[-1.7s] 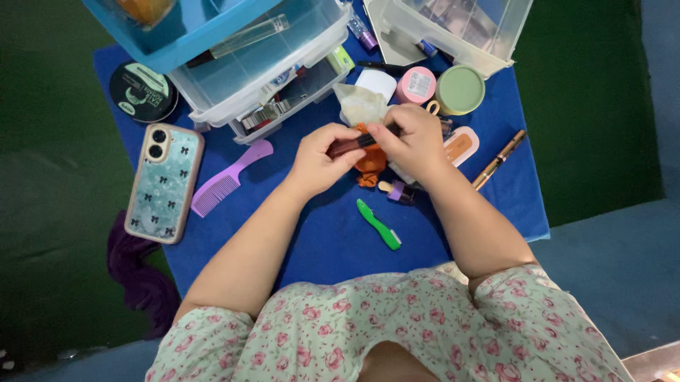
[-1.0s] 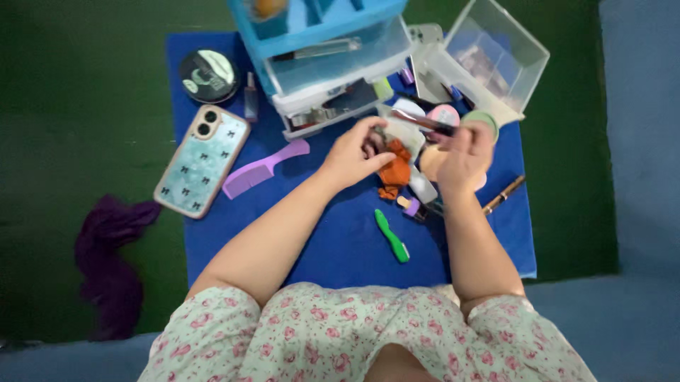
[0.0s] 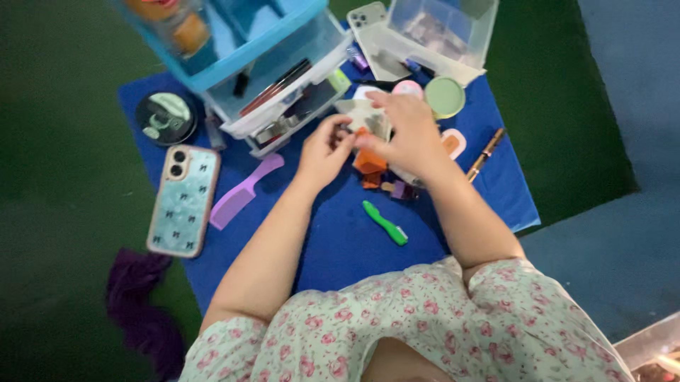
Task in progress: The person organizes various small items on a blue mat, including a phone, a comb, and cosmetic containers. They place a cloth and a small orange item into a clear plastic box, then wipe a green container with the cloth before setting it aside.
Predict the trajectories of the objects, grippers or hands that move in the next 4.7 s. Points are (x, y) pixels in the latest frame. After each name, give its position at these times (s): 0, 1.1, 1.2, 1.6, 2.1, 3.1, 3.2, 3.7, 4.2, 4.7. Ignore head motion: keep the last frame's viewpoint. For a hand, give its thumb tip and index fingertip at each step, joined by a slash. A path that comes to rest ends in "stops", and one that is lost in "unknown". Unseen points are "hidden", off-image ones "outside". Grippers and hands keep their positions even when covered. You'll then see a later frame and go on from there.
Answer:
orange and white cloth: (370, 143) (441, 70) (429, 69) (419, 75) (409, 83) (462, 69) (472, 70) (475, 58) (451, 94) (423, 105)
clear plastic drawer: (441, 30) (441, 30) (441, 30) (441, 30) (441, 30) (436, 41) (437, 58) (355, 184) (321, 207) (333, 218)
left hand: (352, 137)/(348, 122) (344, 136)/(344, 130) (347, 138)/(347, 132) (352, 140)/(350, 135) (407, 104)/(408, 92) (412, 100)/(426, 89) (411, 120)/(425, 110) (324, 239)/(340, 229) (295, 250)/(303, 245) (299, 257)/(302, 250)
right hand: (364, 140)/(372, 95) (458, 90)/(468, 64) (447, 92)/(455, 67) (422, 99)/(444, 73) (423, 105)/(441, 82) (500, 66)/(526, 57) (510, 68)/(534, 62) (524, 48)/(528, 38) (478, 85)/(473, 80) (443, 91)/(442, 88)

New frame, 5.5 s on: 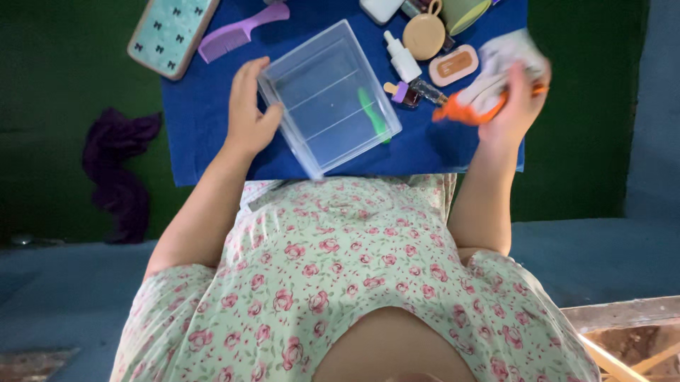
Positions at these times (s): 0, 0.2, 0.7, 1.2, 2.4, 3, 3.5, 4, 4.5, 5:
orange and white cloth: (491, 83) (425, 132) (402, 147) (452, 100) (346, 131) (376, 103) (342, 104) (372, 135) (360, 149) (360, 149)
clear plastic drawer: (328, 99) (309, 106) (312, 110) (315, 114) (346, 130) (349, 130) (347, 133) (346, 132) (356, 142) (351, 131)
green folding toothbrush: (374, 115) (374, 115) (369, 111) (446, 36) (448, 73) stops
left hand: (275, 106)/(263, 62) (252, 102)/(249, 69) (252, 104)/(248, 70) (256, 104)/(256, 74) (298, 103)/(300, 64) (295, 100)/(300, 63) (294, 101)/(300, 66) (294, 99)/(301, 68) (297, 105)/(302, 72) (290, 103)/(287, 67)
right hand: (518, 66)/(527, 56) (422, 131)/(425, 113) (380, 150)/(379, 136) (440, 79)/(444, 62) (338, 156)/(316, 139) (351, 123)/(359, 110) (320, 128)/(313, 117) (334, 161)/(340, 157) outside outside

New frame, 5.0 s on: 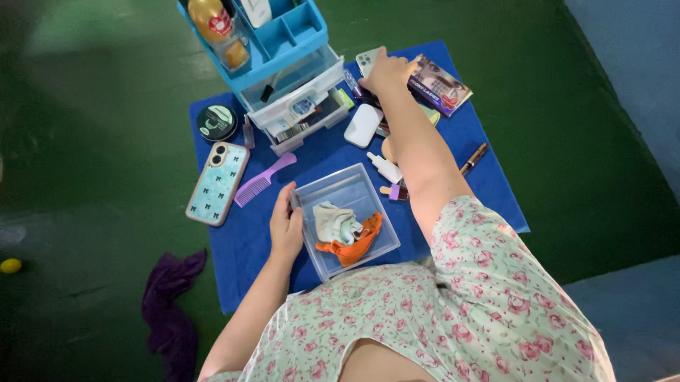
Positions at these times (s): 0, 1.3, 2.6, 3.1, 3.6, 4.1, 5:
clear plastic drawer: (344, 221) (321, 204) stops
silver phone in clear case: (373, 68) (334, 193) (316, 204) (315, 205) (307, 200) (198, 160) (210, 140)
left hand: (298, 210)/(292, 186) (306, 220)/(306, 196) (305, 246)/(303, 219) (305, 248)/(303, 219) (299, 241)/(294, 214) (187, 173)/(181, 159) (209, 152)/(189, 147)
right hand: (361, 85)/(385, 48) (353, 188)/(354, 164) (356, 210)/(353, 200) stops

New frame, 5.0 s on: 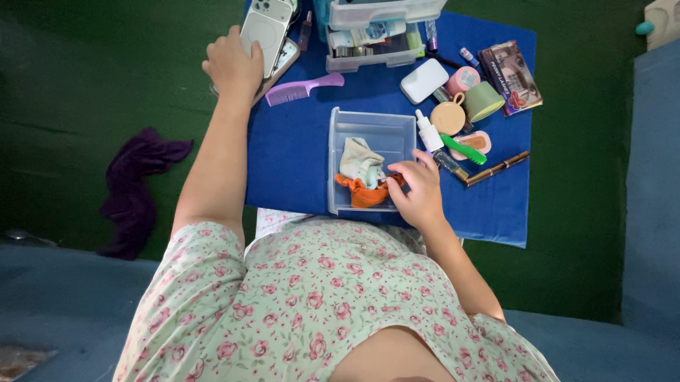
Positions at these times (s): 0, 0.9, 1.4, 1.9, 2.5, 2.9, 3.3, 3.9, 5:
orange and white cloth: (364, 173) (351, 173) (352, 172) (351, 171) (350, 170) (350, 171) (361, 144) (374, 117) (425, 95)
clear plastic drawer: (372, 161) (371, 165) (377, 166) (383, 166) (386, 167) (379, 171) (383, 168) (387, 171) (433, 143)
left hand: (256, 46)/(236, 28) (345, 159)/(334, 117) (344, 160)/(337, 119) (338, 160)/(336, 121) (336, 162)/(335, 121) (342, 132)/(354, 114) (353, 115)/(360, 113) (341, 110)/(350, 103) (375, 152)/(368, 69)
right hand: (390, 179)/(393, 169) (353, 178)/(347, 156) (355, 179)/(348, 159) (356, 181)/(348, 161) (348, 194)/(343, 167) (349, 197)/(342, 178) (358, 159)/(352, 145) (374, 140)/(379, 123) (422, 114)/(439, 85)

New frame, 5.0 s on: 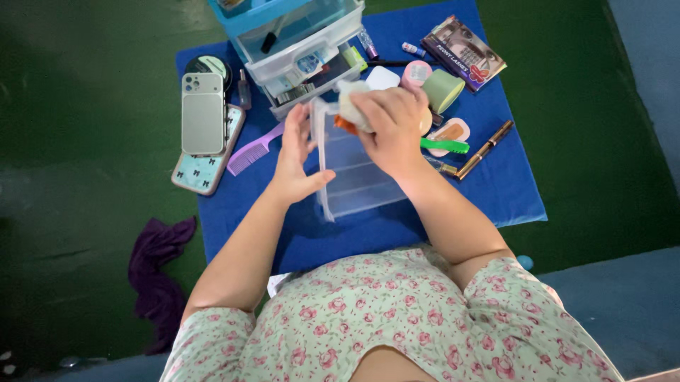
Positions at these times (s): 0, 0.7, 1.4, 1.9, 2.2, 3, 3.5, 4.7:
orange and white cloth: (353, 108) (377, 89) (419, 104) (354, 116) (359, 101) (362, 87) (403, 124) (361, 138)
clear plastic drawer: (361, 157) (351, 137) (360, 147) (344, 145) (346, 137) (350, 132) (355, 125) (308, 135)
left hand: (333, 175)/(296, 105) (320, 170)/(321, 121) (327, 181)/(329, 141) (325, 164)/(320, 131) (331, 162)/(322, 127) (331, 162)/(319, 126) (317, 158)/(314, 127) (300, 153)/(291, 130)
right hand: (359, 125)/(355, 97) (376, 107)/(380, 81) (433, 84)/(440, 70) (345, 137)/(350, 108) (356, 114)/(360, 91) (359, 93)/(363, 76) (409, 84)/(401, 77) (368, 117)/(356, 110)

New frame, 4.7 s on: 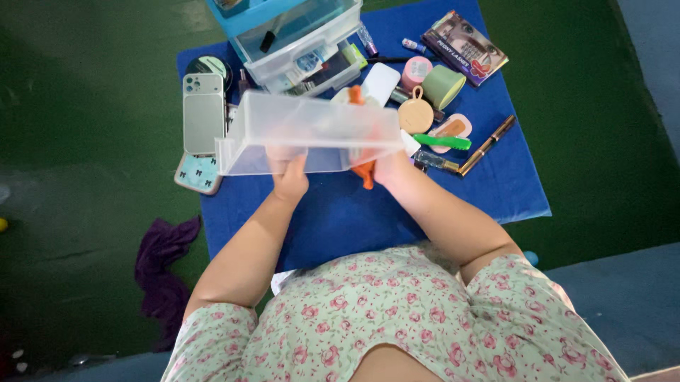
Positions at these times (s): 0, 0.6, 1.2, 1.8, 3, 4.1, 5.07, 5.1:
orange and white cloth: (361, 136) (341, 153) (370, 120) (327, 188) (415, 129) (418, 145) (328, 142) (328, 141)
clear plastic drawer: (308, 134) (260, 146) (343, 181) (292, 171) (349, 124) (347, 158) (347, 166) (348, 165)
left hand: (300, 152)/(291, 128) (317, 141)/(318, 138) (352, 173)/(356, 152) (328, 144)/(324, 125) (312, 135)/(309, 105) (311, 124)/(296, 98) (313, 121)/(319, 110) (313, 121)/(319, 110)
right hand: (368, 115)/(356, 108) (343, 149)/(343, 126) (374, 133)/(375, 105) (333, 213)/(324, 192) (413, 139)/(429, 106) (410, 152)/(443, 136) (337, 172)/(319, 138) (337, 173)/(321, 138)

